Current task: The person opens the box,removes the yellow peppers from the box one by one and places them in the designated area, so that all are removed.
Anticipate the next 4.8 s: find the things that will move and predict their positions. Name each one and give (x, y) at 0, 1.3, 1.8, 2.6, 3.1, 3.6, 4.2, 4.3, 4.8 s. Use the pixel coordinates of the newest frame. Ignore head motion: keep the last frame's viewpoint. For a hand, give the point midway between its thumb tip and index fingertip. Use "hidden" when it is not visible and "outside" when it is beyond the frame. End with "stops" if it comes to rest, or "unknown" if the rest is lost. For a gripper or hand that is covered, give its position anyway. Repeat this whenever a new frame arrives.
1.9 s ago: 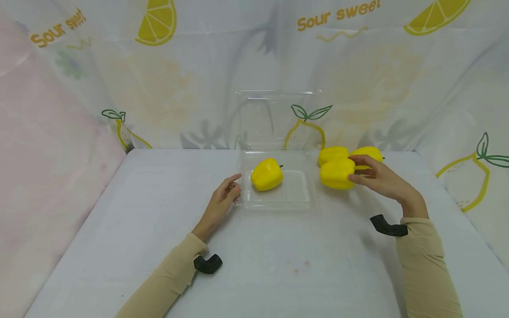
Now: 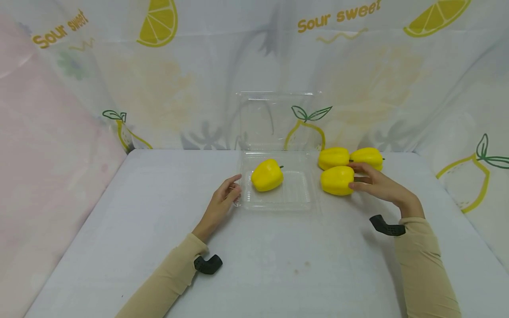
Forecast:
right hand: (346, 174) (348, 168) (344, 161) (319, 170) (305, 174) (299, 175) (289, 176) (288, 176) (283, 176)

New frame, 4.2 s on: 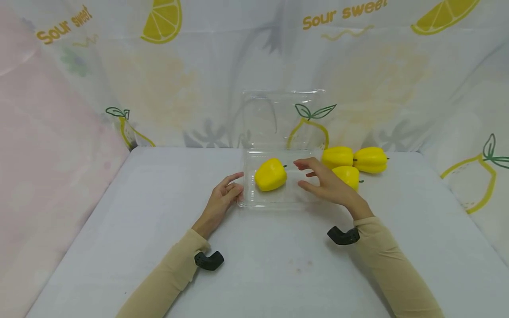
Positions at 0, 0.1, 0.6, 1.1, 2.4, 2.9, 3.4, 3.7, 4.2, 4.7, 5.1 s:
yellow bell pepper: (270, 175) (270, 175) (270, 175) (270, 175) (270, 175) (269, 177) (275, 174) (279, 173) (287, 171) (295, 168) (303, 166)
right hand: (293, 175) (291, 175) (286, 175) (281, 174) (271, 174) (270, 175) (277, 172) (281, 170) (290, 167) (300, 163) (309, 160)

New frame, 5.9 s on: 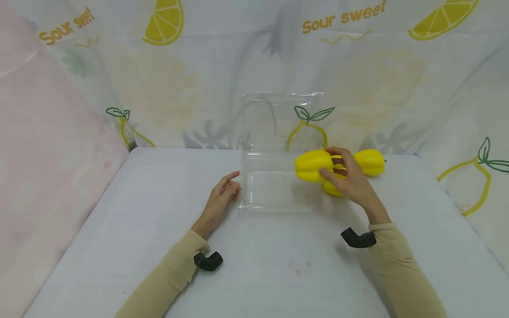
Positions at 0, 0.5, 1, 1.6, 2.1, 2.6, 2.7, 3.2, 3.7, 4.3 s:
yellow bell pepper: (313, 166) (323, 165) (329, 165) (339, 165) (348, 166) (358, 165) (360, 165) (364, 165) (371, 165) (381, 168)
right hand: (320, 160) (330, 158) (335, 158) (344, 156) (354, 155) (366, 155) (366, 155) (371, 155) (379, 156) (389, 158)

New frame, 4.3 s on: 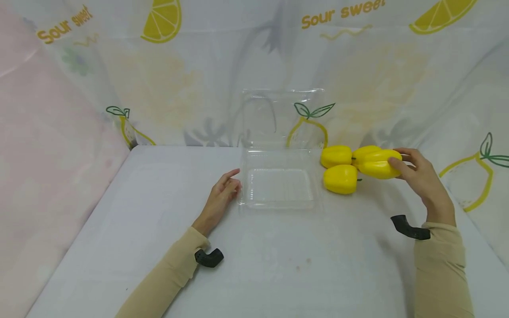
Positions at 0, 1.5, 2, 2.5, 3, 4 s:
yellow bell pepper: (382, 164) (387, 172) (384, 175) (382, 177) (379, 179) (378, 179)
right hand: (390, 154) (392, 162) (389, 165) (387, 165) (385, 167) (383, 169)

